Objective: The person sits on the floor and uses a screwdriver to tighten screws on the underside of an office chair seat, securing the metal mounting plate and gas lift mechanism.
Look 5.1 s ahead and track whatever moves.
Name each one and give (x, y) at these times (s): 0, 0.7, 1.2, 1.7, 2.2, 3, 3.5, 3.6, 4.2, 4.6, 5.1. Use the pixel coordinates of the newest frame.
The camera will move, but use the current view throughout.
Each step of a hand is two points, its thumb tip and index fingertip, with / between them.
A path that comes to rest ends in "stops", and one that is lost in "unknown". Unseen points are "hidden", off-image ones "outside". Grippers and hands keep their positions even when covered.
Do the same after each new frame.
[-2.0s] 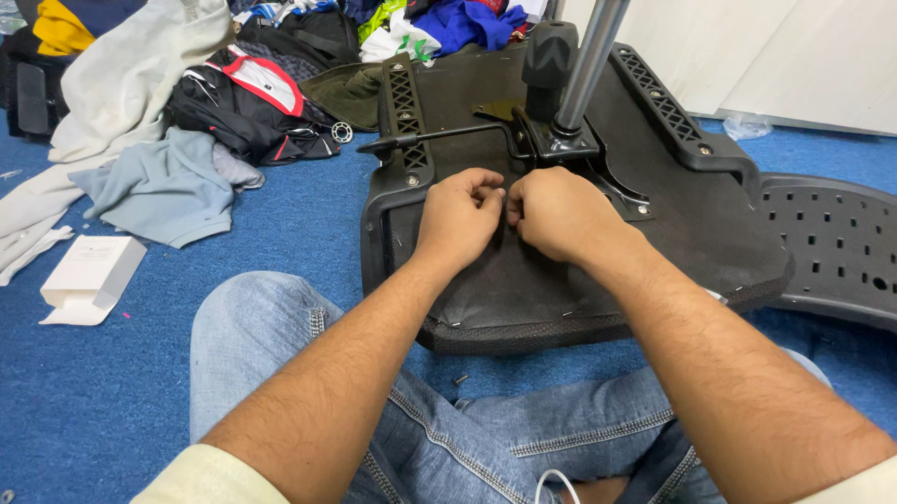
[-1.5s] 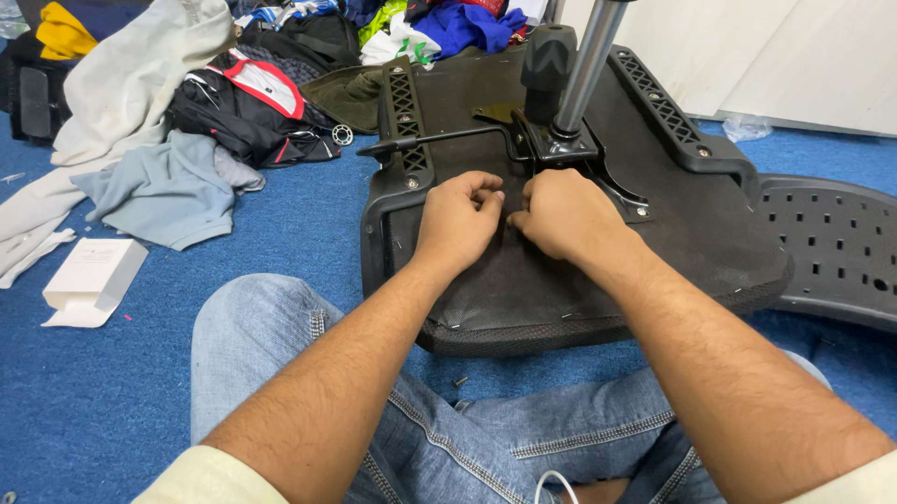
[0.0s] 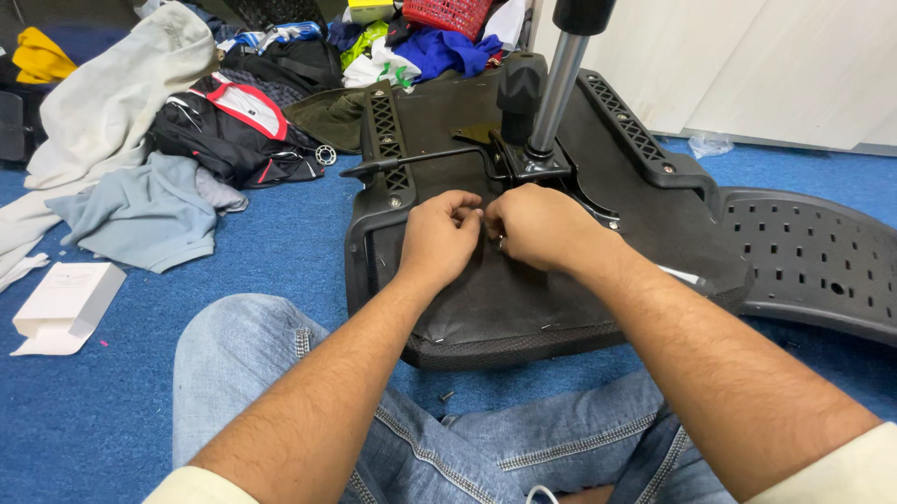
black-handled screwdriver: (673, 273) (673, 268) (665, 260) (658, 252) (650, 244) (663, 263) hidden hidden hidden (749, 279) (810, 304)
small silver screw: (500, 242) (501, 243) (500, 243) (500, 244) (499, 244) hidden hidden hidden (542, 242) (654, 255) (693, 259)
left hand: (478, 211)/(477, 200) (478, 211)/(477, 198) (477, 210)/(477, 200) (477, 210)/(477, 200) (476, 211)/(477, 200) (476, 212)/(476, 200) (477, 212)/(477, 200) (478, 212)/(477, 201) (485, 222)/(486, 208) (508, 242)/(514, 234) (643, 266)/(632, 243)
right hand: (506, 243)/(498, 236) (506, 242)/(498, 238) (493, 239)/(509, 230) (489, 240)/(511, 229) (505, 238)/(498, 239) (506, 244)/(502, 236) (490, 235)/(516, 234) (494, 238)/(515, 235) (551, 236)/(547, 228) (661, 246)/(654, 242) (713, 257)/(711, 256)

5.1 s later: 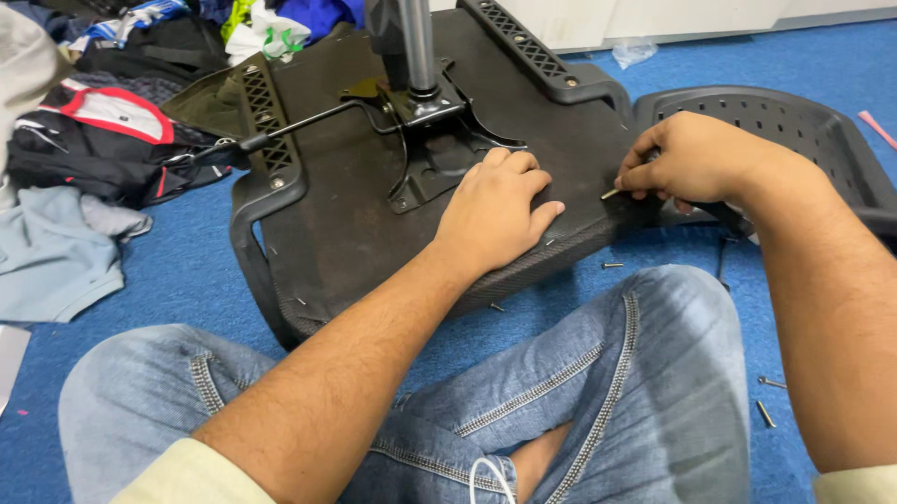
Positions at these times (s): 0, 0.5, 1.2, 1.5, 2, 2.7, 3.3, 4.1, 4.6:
black-handled screwdriver: (723, 217) (800, 225) (716, 219) (714, 218) (736, 248) (623, 152) (600, 86) (652, 42) (606, 60)
small silver screw: (610, 193) (665, 195) hidden hidden hidden hidden hidden hidden hidden
left hand: (557, 211)/(544, 189) (568, 192)/(562, 166) (556, 190)/(509, 148) (550, 195)/(506, 150) (547, 217)/(508, 173) (569, 207)/(580, 200) (544, 159)/(564, 166) (531, 186)/(533, 169) (532, 186)/(532, 176)
right hand: (627, 187)/(628, 186) (686, 192)/(684, 195) (620, 157)/(664, 169) (620, 176)/(669, 195) (627, 200)/(682, 221) (599, 19)/(602, 42) (621, 5)/outside outside (607, 11)/outside

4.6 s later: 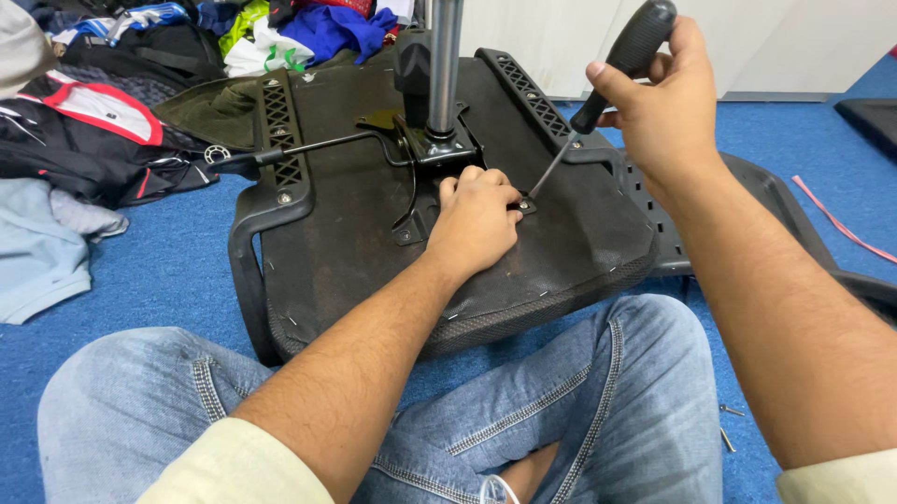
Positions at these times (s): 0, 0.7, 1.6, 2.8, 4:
black-handled screwdriver: (593, 109) (581, 111) (573, 108) (560, 108) (547, 108)
left hand: (519, 215)/(519, 205) (518, 216)/(519, 203) (518, 214)/(524, 201) (549, 162)/(546, 170) (535, 181)/(534, 170)
right hand: (597, 69)/(637, 36) (576, 74)/(614, 46) (564, 50)/(595, 28) (565, 54)/(591, 5) (544, 51)/outside

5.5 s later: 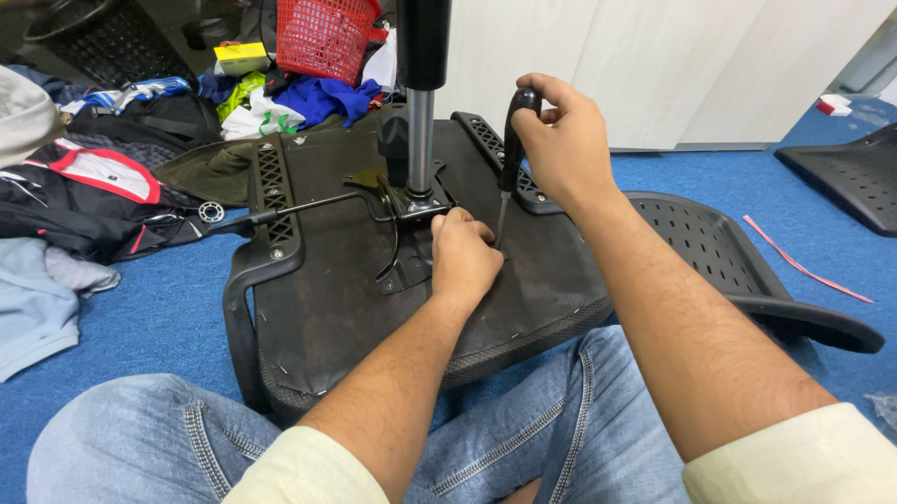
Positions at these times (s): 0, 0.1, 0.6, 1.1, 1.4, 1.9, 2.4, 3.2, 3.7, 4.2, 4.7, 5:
black-handled screwdriver: (510, 171) (509, 169) (519, 170) (523, 170) stops
right hand: (516, 110)/(520, 83) (499, 112)/(518, 84) (527, 120)/(530, 84) (533, 122)/(534, 85) (513, 121)/(536, 90) (530, 123)/(548, 91) (547, 126)/(544, 89) (529, 129)/(548, 88) (534, 128)/(552, 89) (550, 131)/(555, 90) (552, 127)/(549, 76) (523, 122)/(543, 83)

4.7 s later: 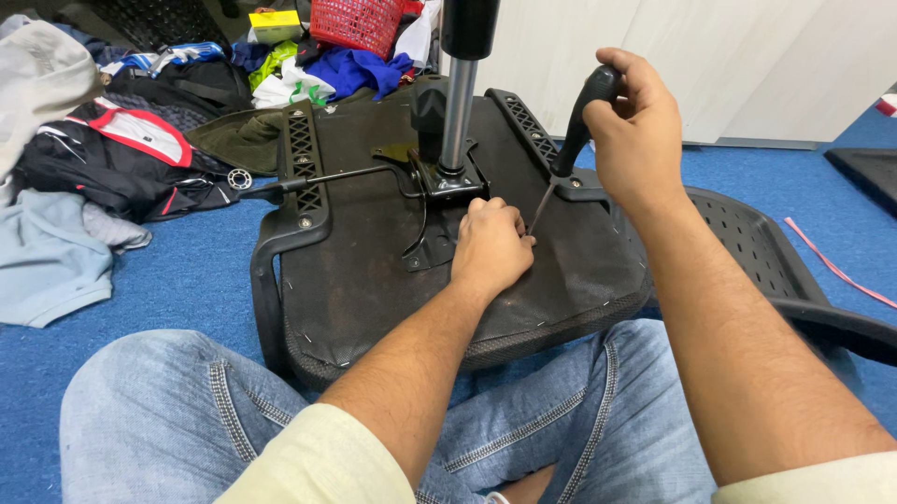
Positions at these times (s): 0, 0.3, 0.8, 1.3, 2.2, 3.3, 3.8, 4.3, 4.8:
right hand: (594, 108)/(595, 53) (563, 102)/(589, 60) (578, 101)/(591, 60) (594, 98)/(592, 56) (570, 100)/(594, 62) (586, 101)/(596, 65) (602, 94)/(607, 52) (586, 104)/(598, 54) (574, 97)/(594, 61)

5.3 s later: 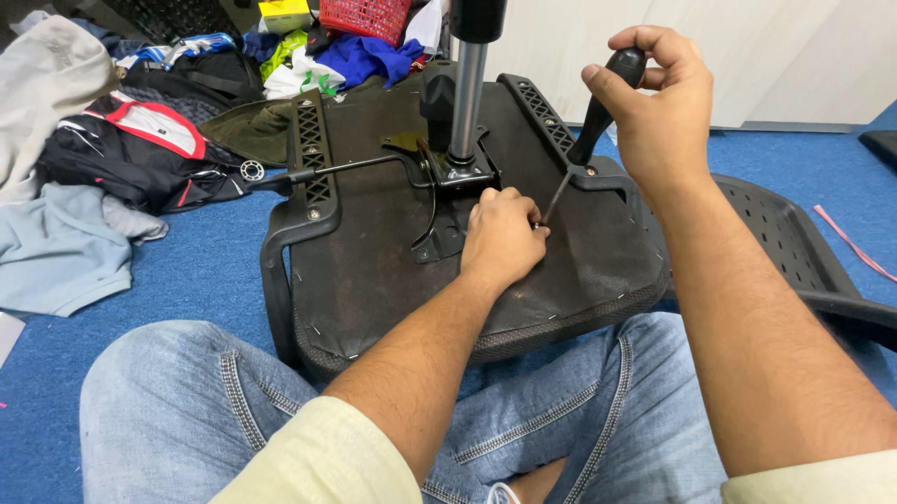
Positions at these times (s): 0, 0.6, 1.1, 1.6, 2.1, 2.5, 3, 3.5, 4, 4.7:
right hand: (592, 78)/(611, 53) (609, 78)/(614, 47) (624, 74)/(619, 33) (601, 83)/(617, 40) (596, 81)/(620, 50) (619, 74)/(626, 33) (601, 76)/(615, 42) (604, 82)/(626, 54) (632, 79)/(628, 45) (616, 81)/(616, 40)

